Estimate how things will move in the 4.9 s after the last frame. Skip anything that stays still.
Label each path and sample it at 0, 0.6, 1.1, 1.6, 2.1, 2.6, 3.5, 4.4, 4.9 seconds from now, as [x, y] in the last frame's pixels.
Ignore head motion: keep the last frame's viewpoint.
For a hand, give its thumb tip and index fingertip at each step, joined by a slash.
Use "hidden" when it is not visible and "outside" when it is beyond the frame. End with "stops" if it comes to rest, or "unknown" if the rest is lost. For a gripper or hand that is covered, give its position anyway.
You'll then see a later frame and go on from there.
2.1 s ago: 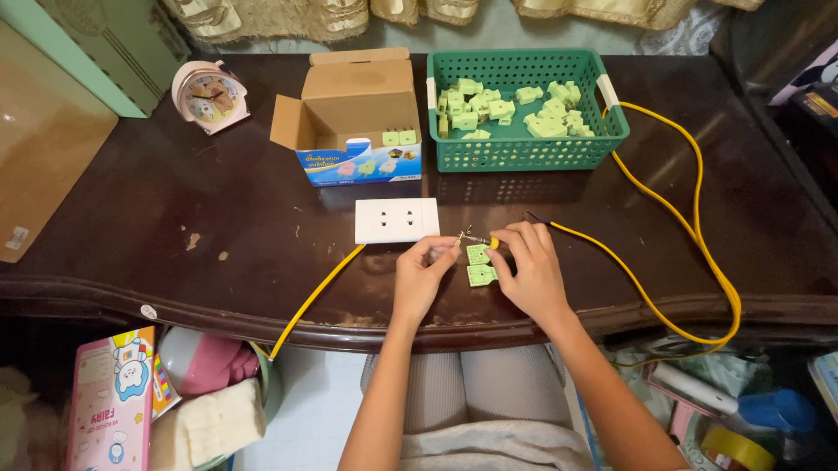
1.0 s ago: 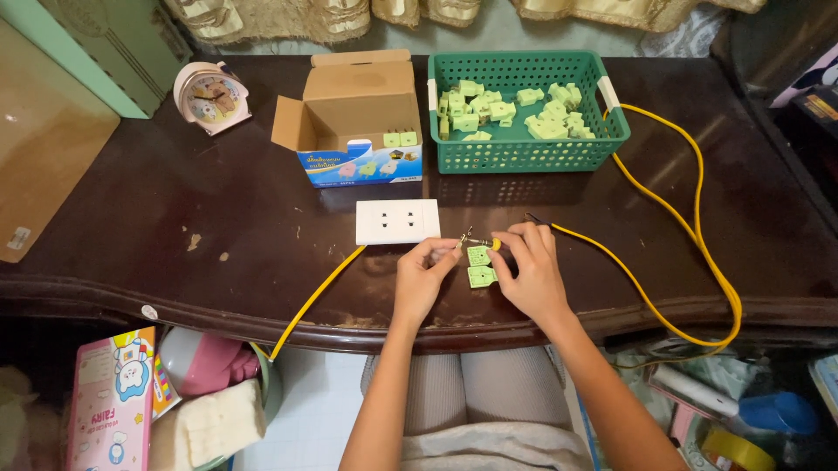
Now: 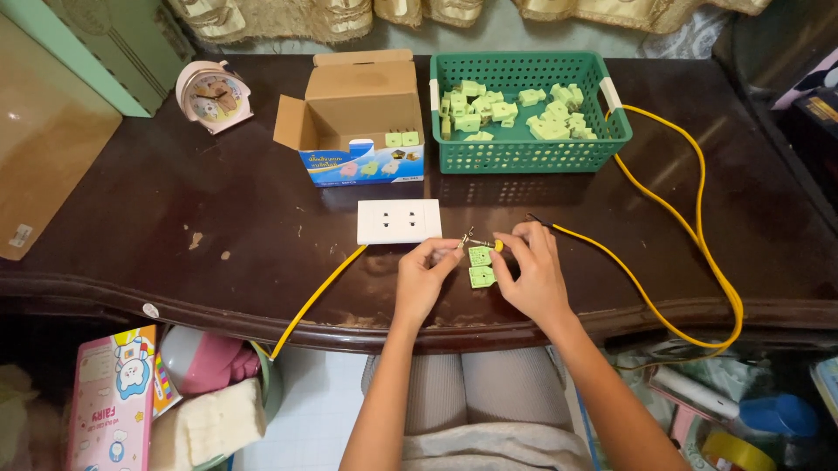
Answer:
red and yellow screwdriver: [499, 245] [498, 248] [498, 245] [498, 245] [499, 245] [521, 231] [550, 212] [563, 217] [563, 217]
long yellow cable: [719, 276] [719, 276] [719, 276] [719, 276] [719, 276] [719, 276] [719, 276] [681, 226] [681, 223]
left hand: [462, 255]/[461, 244] [461, 254]/[461, 244] [462, 254]/[461, 244] [463, 254]/[462, 244] [461, 253]/[460, 243] [456, 249]/[454, 235] [450, 246]/[448, 239] [456, 253]/[445, 222] [451, 252]/[446, 227]
right hand: [492, 252]/[497, 241] [491, 255]/[498, 245] [494, 250]/[497, 235] [492, 251]/[496, 240] [492, 252]/[499, 238] [514, 236]/[522, 226] [549, 224]/[559, 226] [493, 247]/[494, 242] [498, 244]/[502, 235]

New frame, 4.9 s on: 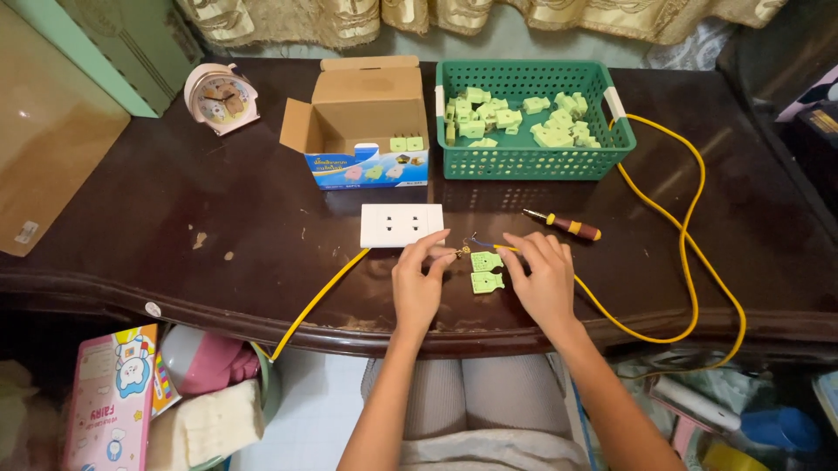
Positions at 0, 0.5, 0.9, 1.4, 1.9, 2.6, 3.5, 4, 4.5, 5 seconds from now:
brass plug pin: [462, 251] [461, 251] [458, 255] [455, 253] [459, 258] [477, 256] stops
left hand: [453, 257]/[449, 232] [445, 258]/[443, 250] [448, 267]/[441, 268] [444, 261]/[445, 256] [452, 256]/[451, 245] [464, 254]/[471, 252] [467, 260]/[472, 264] [486, 267]/[494, 244] [480, 268]/[485, 250] [478, 273]/[480, 255]
right hand: [500, 250]/[505, 241] [506, 250]/[508, 250] [503, 253]/[507, 252] [502, 257]/[503, 256] [497, 262]/[499, 260] [520, 260]/[522, 260] [521, 259]/[527, 260] [521, 260]/[527, 260] [518, 259]/[522, 259] [516, 259]/[520, 259]

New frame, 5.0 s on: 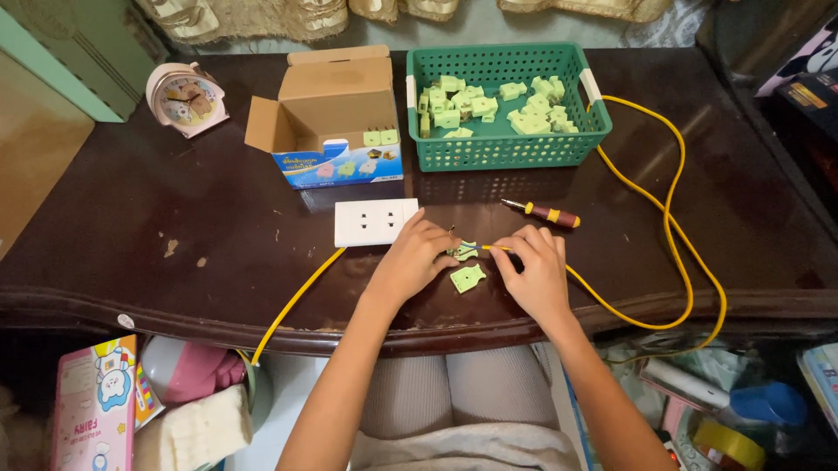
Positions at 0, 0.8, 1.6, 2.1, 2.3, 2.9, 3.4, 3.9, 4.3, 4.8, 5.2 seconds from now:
light green plug cover half: [467, 277] [467, 277] [467, 277] [467, 277] [467, 277] [467, 277] [464, 287] [466, 291] [461, 250] [460, 248] [477, 252]
left hand: [457, 266]/[459, 248] [458, 266]/[458, 242] [455, 261]/[449, 248] [453, 263]/[450, 251] [452, 264]/[453, 252] [452, 261]/[446, 257] [463, 304]/[450, 294] [461, 305]/[463, 280] [454, 260]/[460, 247] [456, 263]/[458, 250] [460, 257]/[471, 246]
right hand: [493, 251]/[497, 250] [492, 251]/[495, 250] [491, 253]/[495, 251] [490, 253]/[493, 253] [489, 253]/[493, 253] [489, 254]/[492, 254] [488, 254]/[493, 254] [488, 253]/[493, 254] [490, 254]/[493, 252] [489, 254]/[491, 253] [478, 265]/[477, 251]

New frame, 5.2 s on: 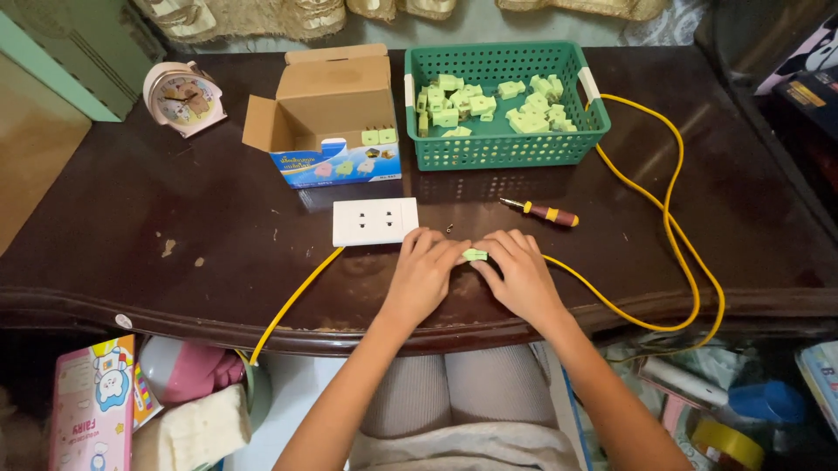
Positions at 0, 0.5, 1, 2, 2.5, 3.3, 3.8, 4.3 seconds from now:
light green plug base half: [475, 256] [482, 243] [482, 242] [459, 226] [460, 213] [436, 220] [438, 220] [454, 224]
light green plug cover half: [475, 253] [483, 239] [484, 238] [459, 224] [458, 209] [435, 217] [438, 217] [454, 222]
brass plug pin: hidden [464, 233] [465, 232] [445, 211] [450, 192] [431, 201] [433, 202] [450, 205]
left hand: [458, 257]/[469, 246] [466, 255]/[448, 232] [456, 248]/[445, 237] [462, 233]/[448, 229] [466, 238]/[460, 215] [439, 231]/[433, 219] [443, 230]/[436, 219] [455, 233]/[454, 221]
right hand: [476, 265]/[475, 252] [484, 252]/[492, 243] [485, 251]/[493, 242] [464, 239]/[457, 231] [463, 234]/[463, 207] [452, 232]/[456, 219] [464, 221]/[465, 221] [463, 225]/[467, 219]

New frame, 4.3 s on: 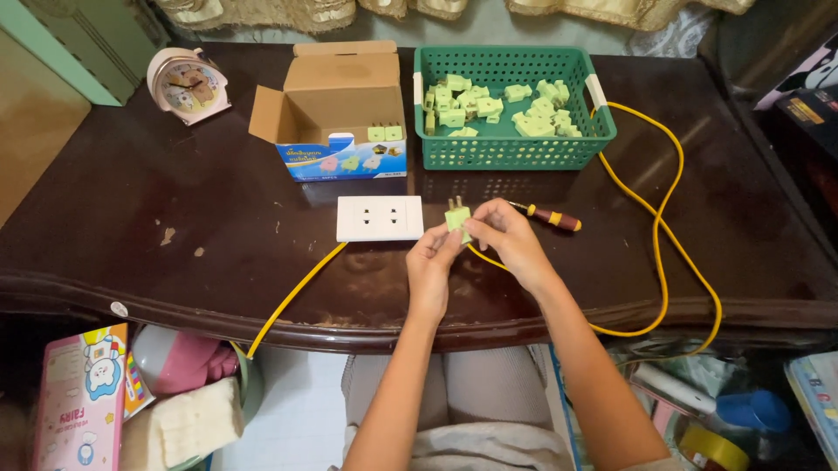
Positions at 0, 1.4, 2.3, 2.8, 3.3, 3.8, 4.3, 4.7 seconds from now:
red and yellow screwdriver: [546, 216] [503, 238] [497, 241] [483, 250] [486, 260] [487, 269] [482, 263] [488, 272]
right hand: [467, 223]/[472, 218] [489, 250]/[501, 228] [473, 241]/[482, 229] [483, 239]/[492, 273] [470, 265]/[483, 266] [480, 240]/[484, 249] [485, 243]/[480, 273] [472, 253]/[479, 260]

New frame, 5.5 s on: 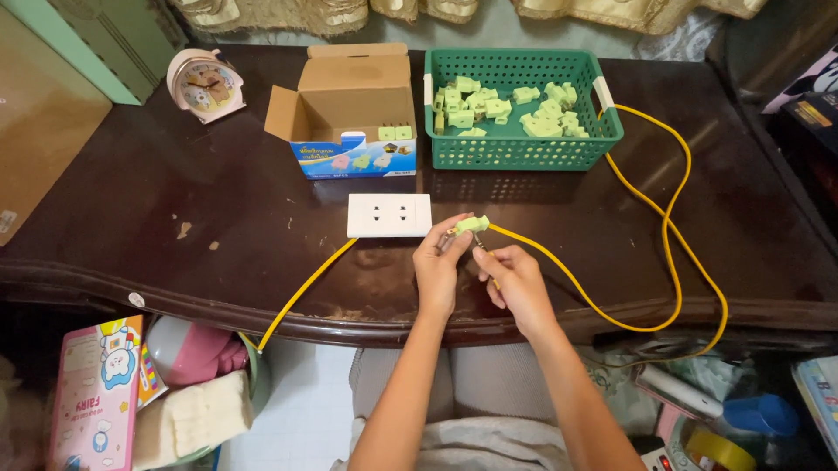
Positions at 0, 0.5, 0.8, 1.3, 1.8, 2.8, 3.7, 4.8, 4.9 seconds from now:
red and yellow screwdriver: [488, 264] [491, 266] [486, 277] [486, 267] [481, 275] [546, 193] [544, 206] stops
long yellow cable: [665, 220] [665, 220] [666, 219] [663, 224] [663, 224] [659, 222] [628, 194] [620, 181] [620, 181]
light green plug base half: [471, 224] [471, 223] [473, 223] [471, 227] [469, 226] [465, 231] [417, 200] [403, 194] [403, 194]
light green plug cover half: [471, 226] [471, 227] [473, 227] [471, 229] [469, 228] [465, 228] [415, 203] [400, 195] [401, 196]
left hand: [471, 233]/[465, 213] [469, 234]/[463, 214] [470, 235]/[465, 215] [471, 237]/[466, 217] [466, 234]/[462, 215] [462, 233]/[451, 207] [413, 224]/[375, 190] [404, 233]/[350, 191] [405, 233]/[350, 191]
right hand: [477, 248]/[482, 259] [487, 241]/[468, 261] [473, 252]/[475, 263] [489, 246]/[474, 261] [485, 243]/[466, 262] [535, 195]/[542, 188] [420, 195]/[419, 186] [387, 204]/[401, 186] [387, 205]/[401, 187]

